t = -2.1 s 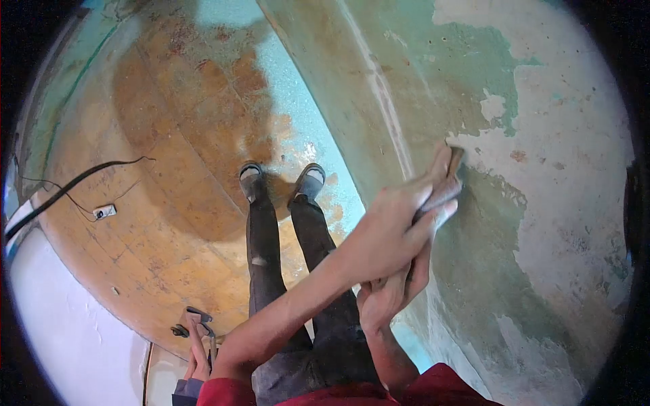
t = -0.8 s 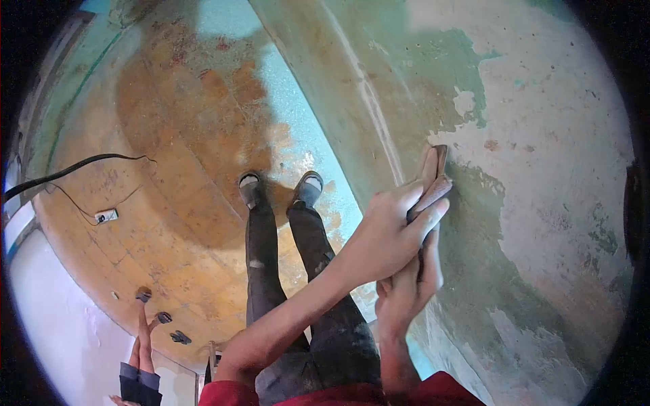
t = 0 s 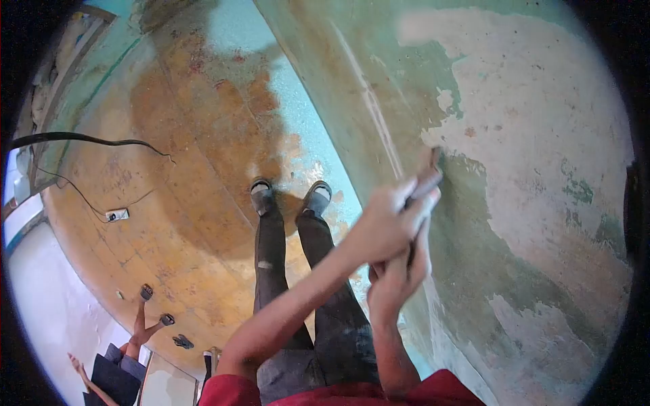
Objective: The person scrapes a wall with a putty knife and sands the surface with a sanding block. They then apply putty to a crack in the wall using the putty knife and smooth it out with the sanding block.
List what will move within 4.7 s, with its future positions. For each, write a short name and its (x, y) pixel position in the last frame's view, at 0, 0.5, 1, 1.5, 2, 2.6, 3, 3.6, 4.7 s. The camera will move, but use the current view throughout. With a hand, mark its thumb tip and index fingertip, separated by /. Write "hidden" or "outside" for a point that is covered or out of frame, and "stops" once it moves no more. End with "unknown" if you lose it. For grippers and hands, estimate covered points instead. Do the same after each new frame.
putty knife: (432, 162) (431, 135) (449, 133) (459, 126) (470, 153) (456, 122) (454, 128) (362, 137) (348, 232)
sanding block: (425, 186) (424, 158) (437, 161) (453, 161) (459, 190) (452, 157) (447, 159) (345, 65) (346, 57)
left hand: (438, 184)/(430, 181) (431, 170)/(420, 164) (449, 172)/(436, 177) (464, 171)/(452, 148) (462, 194)/(458, 152) (452, 159)/(448, 144) (453, 152)/(448, 138) (361, 65)/(357, 64) (339, 36)/(334, 35)
right hand: (404, 227)/(409, 199) (394, 213)/(410, 183) (407, 222)/(422, 191) (426, 223)/(427, 196) (432, 234)/(434, 204) (425, 215)/(431, 183) (411, 214)/(428, 179) (354, 139)/(369, 105) (347, 247)/(349, 234)

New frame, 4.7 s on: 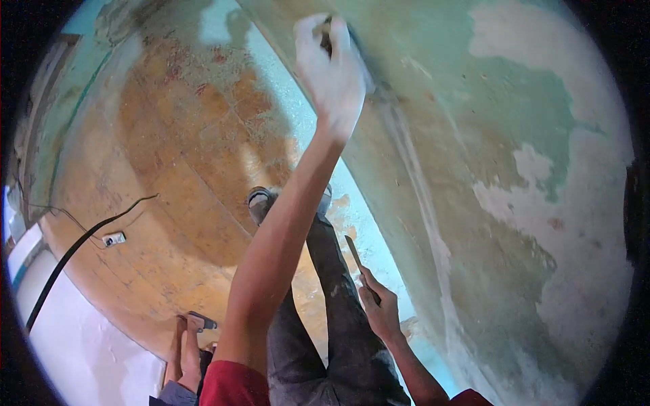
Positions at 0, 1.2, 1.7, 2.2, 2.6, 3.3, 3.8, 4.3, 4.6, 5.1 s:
putty knife: (362, 268) (368, 267) (371, 279) (377, 284) (374, 279) (381, 275) (376, 280) (387, 241) (360, 240) (372, 241)
sanding block: (350, 51) (376, 70) (404, 115) (404, 128) (397, 128) (387, 96) (386, 94) (319, 237) (334, 250) (336, 199)
left hand: (339, 22)/(330, 21) (357, 45)/(339, 31) (383, 84)/(380, 72) (392, 116)/(382, 101) (391, 114)/(370, 92) (372, 80)/(350, 63) (370, 76)/(357, 61) (330, 232)/(325, 218) (352, 248)/(346, 242) (334, 178)/(337, 196)
right hand: (361, 288)/(362, 269) (367, 282)/(369, 265) (366, 288)/(367, 274) (373, 289)/(374, 273) (374, 289)/(373, 271) (383, 291)/(381, 277) (378, 297)/(378, 280) (372, 263)/(378, 247) (345, 265)/(359, 238) (358, 262)/(370, 242)

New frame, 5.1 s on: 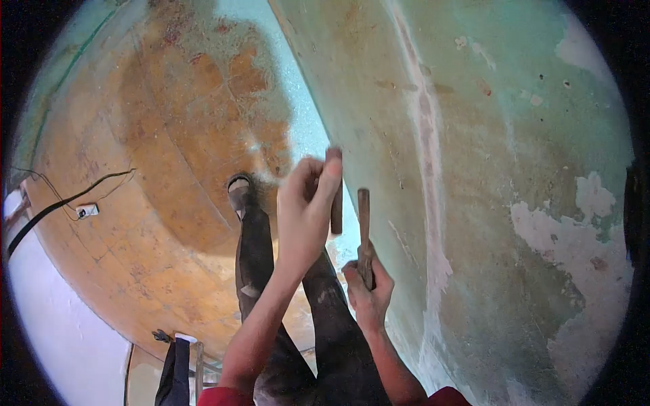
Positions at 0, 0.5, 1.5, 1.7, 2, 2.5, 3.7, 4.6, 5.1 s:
putty knife: (365, 244) (360, 241) (366, 288) (366, 294) (367, 292) (377, 302) hidden hidden hidden
sanding block: (335, 188) (425, 136) (407, 62) (432, 144) (421, 141) (179, 275) hidden hidden hidden
left hand: (336, 161)/(335, 185) (425, 110)/(416, 122) (413, 95)/(410, 78) (436, 139)/(430, 122) (424, 131)/(417, 125) (177, 263)/(179, 254) unknown
right hand: (347, 267)/(361, 245) (346, 284)/(363, 260) (352, 297)/(363, 279) (352, 304)/(365, 284) (356, 307)/(369, 284) (362, 313)/(381, 282) unknown

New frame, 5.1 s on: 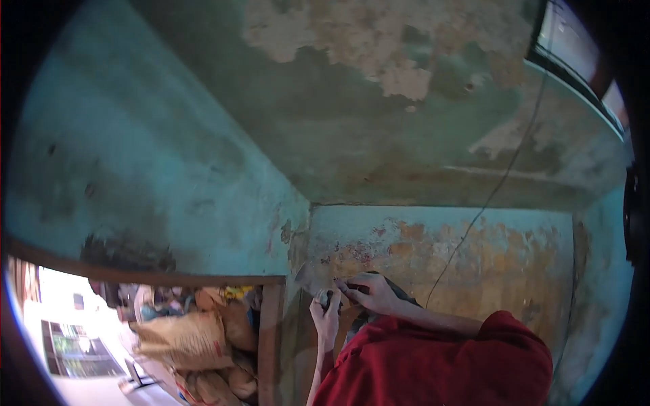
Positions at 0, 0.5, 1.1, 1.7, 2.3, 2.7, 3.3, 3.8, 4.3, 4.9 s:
putty knife: (318, 287) (361, 205) (415, 169) (363, 196) (369, 191) (360, 190) (362, 186) (370, 176) (368, 171) (367, 169)
sanding block: (345, 289) (376, 226) (430, 184) (472, 172) (458, 171) (467, 171) (474, 171) (448, 170) stops
left hand: (335, 289)/(335, 293) (374, 215)/(366, 225) (415, 175)/(411, 179) (365, 200)/(360, 201) (371, 195)/(366, 196) (361, 196)/(357, 194) (363, 193)/(362, 193) (370, 181)/(371, 183) (369, 177)/(367, 178) (368, 172)/(365, 171)
right hand: (348, 293)/(346, 284) (380, 225)/(382, 229) (430, 178)/(426, 184) (478, 172)/(480, 174) (469, 171)/(468, 170) (466, 172)/(465, 171) (468, 170)/(464, 170) (451, 172)/(451, 172) (467, 171)/(467, 168) (447, 168)/(448, 168)

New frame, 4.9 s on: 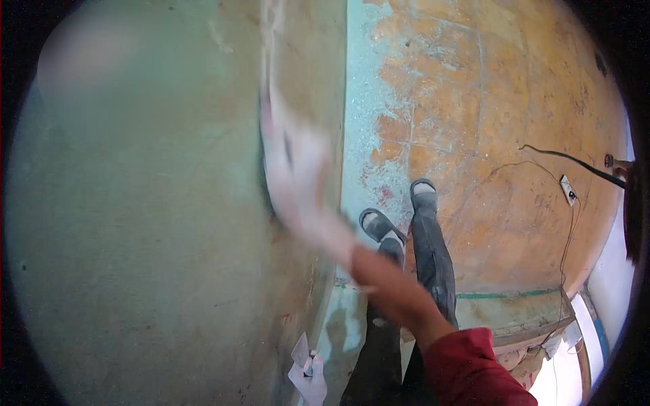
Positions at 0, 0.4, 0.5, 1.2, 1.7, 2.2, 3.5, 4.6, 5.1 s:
putty knife: (305, 359) (312, 365) (312, 365) (310, 361) (304, 365) (311, 372) (316, 376) (311, 365) (322, 340)
sanding block: (265, 122) (267, 170) (273, 55) (268, 208) (269, 71) (266, 190) (267, 101) (288, 286) (361, 356)
left hand: (313, 358)/(313, 372) (315, 363)/(315, 374) (320, 364)/(321, 365) (321, 366)/(322, 369) (316, 372)/(318, 374) (316, 374)/(317, 373) (328, 376)/(325, 373) (328, 367)/(330, 376) (344, 347)/(349, 348)
right hand: (269, 150)/(266, 137) (279, 137)/(278, 147) (277, 135)/(269, 134) (274, 195)/(268, 180) (266, 129)/(261, 113) (270, 184)/(264, 163) (266, 137)/(262, 111) (308, 295)/(288, 276) (362, 361)/(356, 344)

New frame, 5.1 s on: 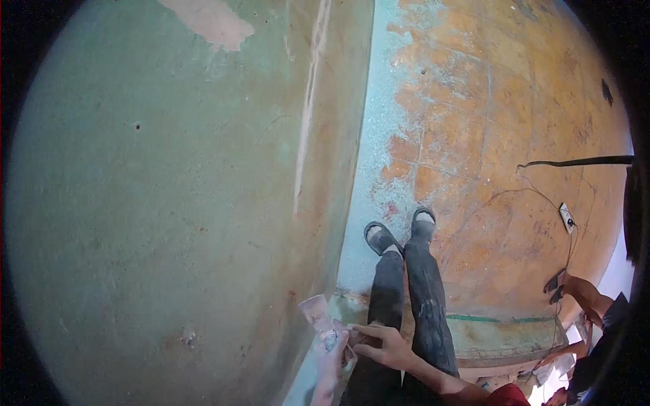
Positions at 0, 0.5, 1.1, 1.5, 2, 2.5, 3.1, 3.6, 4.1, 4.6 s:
putty knife: (322, 324) (341, 289) (324, 242) (329, 314) (323, 325) (321, 331) (315, 334) (311, 330) (313, 335) (317, 337)
sanding block: (357, 339) (378, 310) (362, 265) (308, 121) (299, 168) (297, 177) (297, 182) (300, 127) (302, 114) (294, 212)
left hand: (341, 331)/(346, 334) (374, 311)/(374, 308) (353, 268)/(347, 266) (339, 324)/(339, 329) (335, 335)/(334, 339) (332, 341)/(330, 347) (325, 343)/(323, 351) (323, 340)/(319, 353) (324, 342)/(319, 354) (329, 344)/(322, 358)
right hand: (358, 343)/(354, 327) (385, 327)/(381, 322) (348, 238)/(349, 254) (318, 90)/(318, 108) (315, 144)/(311, 154) (307, 161)/(300, 152) (305, 176)/(297, 177) (308, 131)/(303, 128) (310, 105)/(303, 107) (301, 196)/(293, 188)

